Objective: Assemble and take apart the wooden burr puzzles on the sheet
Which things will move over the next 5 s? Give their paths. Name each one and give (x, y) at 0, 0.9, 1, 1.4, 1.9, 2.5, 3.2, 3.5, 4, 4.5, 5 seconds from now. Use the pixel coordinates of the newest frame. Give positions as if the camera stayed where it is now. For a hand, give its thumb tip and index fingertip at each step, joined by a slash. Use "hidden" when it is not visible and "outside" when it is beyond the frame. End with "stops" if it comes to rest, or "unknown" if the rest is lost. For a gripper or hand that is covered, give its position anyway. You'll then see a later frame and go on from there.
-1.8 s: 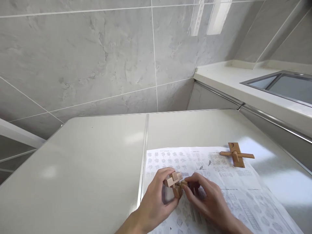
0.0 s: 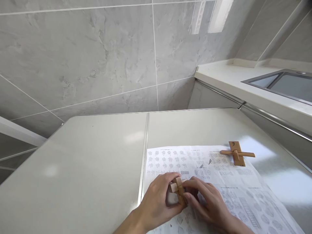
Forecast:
chunky wooden block burr puzzle: (179, 189) (178, 186) (178, 186) (179, 189) (181, 194) (182, 190) (210, 148) (214, 147) stops
left hand: (184, 203)/(181, 177) (185, 208)/(176, 173) (185, 209)/(177, 173) (188, 210)/(180, 175) (183, 206)/(182, 182) (178, 196)/(182, 185) (152, 164)/(150, 151) (149, 162)/(146, 149) stops
right hand: (187, 192)/(182, 188) (186, 183)/(184, 189) (186, 183)/(185, 190) (186, 182)/(187, 192) (185, 182)/(187, 195) (186, 179)/(185, 189) (209, 151)/(209, 152) (213, 149)/(211, 149) (204, 154)/(204, 160) (210, 160)/(207, 171) (237, 147)/(235, 159)

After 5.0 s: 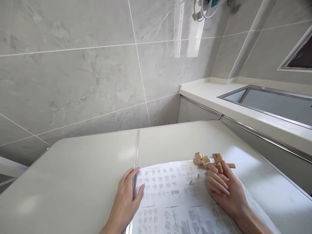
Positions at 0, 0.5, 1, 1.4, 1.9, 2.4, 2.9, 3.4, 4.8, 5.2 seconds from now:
flat wooden cross puzzle: (220, 164) (226, 160) (169, 201) (158, 219) (158, 212) (158, 213) (159, 212) (160, 211) (164, 203) (167, 197)
flat wooden slat with C-shaped notch: hidden hidden hidden hidden hidden hidden hidden hidden (154, 206) (141, 186)
left hand: (140, 184)/(139, 170) (141, 184)/(140, 170) outside/(155, 184) outside/(162, 192) outside/(156, 187) outside/(156, 188) outside/(157, 189) outside/(159, 192) (149, 199)/(154, 209) (137, 184)/(141, 193)
right hand: (221, 162)/(220, 175) (214, 164)/(219, 182) (162, 215)/(174, 228) outside (165, 202)/(174, 224) (164, 202)/(174, 221) (165, 199)/(170, 221) (166, 208)/(166, 230) (163, 218)/(168, 229) (164, 212)/(169, 224)

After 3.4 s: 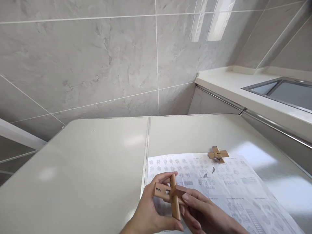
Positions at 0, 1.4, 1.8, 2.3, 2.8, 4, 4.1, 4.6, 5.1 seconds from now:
flat wooden cross puzzle: (174, 194) (177, 187) (180, 183) (178, 188) (176, 197) (172, 191) (172, 191) (175, 192) (179, 192)
flat wooden slat with C-shaped notch: hidden (170, 189) (155, 169) (151, 164) (154, 167) stops
left hand: outside/(172, 177) (165, 181)/(167, 191) (151, 166)/(154, 175) (151, 166)/(152, 162) (154, 166)/(155, 167) (166, 174)/(170, 179) stops
right hand: (181, 192)/(179, 211) (178, 201)/(181, 211) (178, 195)/(183, 207) (178, 204)/(183, 214) (174, 214)/(177, 224) (181, 204)/(169, 193) (181, 205)/(170, 193) (185, 204)/(172, 194) (184, 198)/(176, 193)

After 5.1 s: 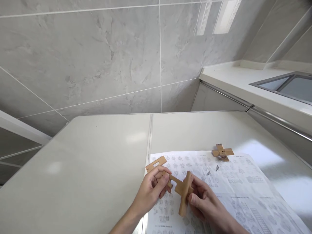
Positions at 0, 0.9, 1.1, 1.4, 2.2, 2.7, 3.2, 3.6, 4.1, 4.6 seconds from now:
flat wooden slat with C-shaped notch: (156, 163) (156, 163) (156, 163) (156, 163) (156, 163) (156, 163) (159, 163) (167, 158) (163, 153) (162, 152)
flat wooden slat with C-shaped notch: hidden hidden hidden hidden (172, 173) (171, 176) (171, 177) (173, 167) (169, 162) (169, 162)
flat wooden slat with oval slot: hidden hidden hidden hidden (184, 185) (182, 182) (179, 182) (174, 174) (173, 164) (172, 164)
left hand: (170, 173)/(171, 177) (169, 173)/(170, 176) (169, 172)/(170, 177) (168, 173)/(169, 177) (169, 176)/(167, 178) (169, 178)/(168, 176) (160, 170)/(158, 156) (173, 184)/(173, 161) (170, 173)/(168, 154) (167, 172)/(166, 155)
right hand: (187, 195)/(178, 190) (188, 184)/(176, 177) (187, 186)/(176, 182) (189, 183)/(179, 180) (183, 177)/(180, 177) (181, 178)/(184, 170) (181, 182)/(180, 175) (181, 189)/(175, 179) (183, 189)/(176, 180) (197, 173)/(194, 177)

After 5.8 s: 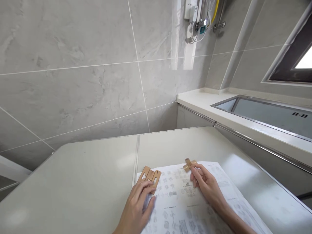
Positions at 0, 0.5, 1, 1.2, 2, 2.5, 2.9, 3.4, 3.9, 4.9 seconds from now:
chunky wooden block burr puzzle: (190, 165) (171, 197) (164, 208) (163, 206) (170, 223) (170, 222) (169, 216) (168, 215) (168, 207) (169, 214)
left hand: (153, 198)/(157, 191) (165, 218)/(163, 190) (166, 226)/(169, 197) (165, 224)/(165, 194) outside/(172, 209) outside/(171, 205) outside/(167, 196) (170, 221)/(167, 196) (169, 217)/(166, 197) (167, 218)/(168, 213)
right hand: (192, 169)/(190, 171) (176, 211)/(175, 218) unknown

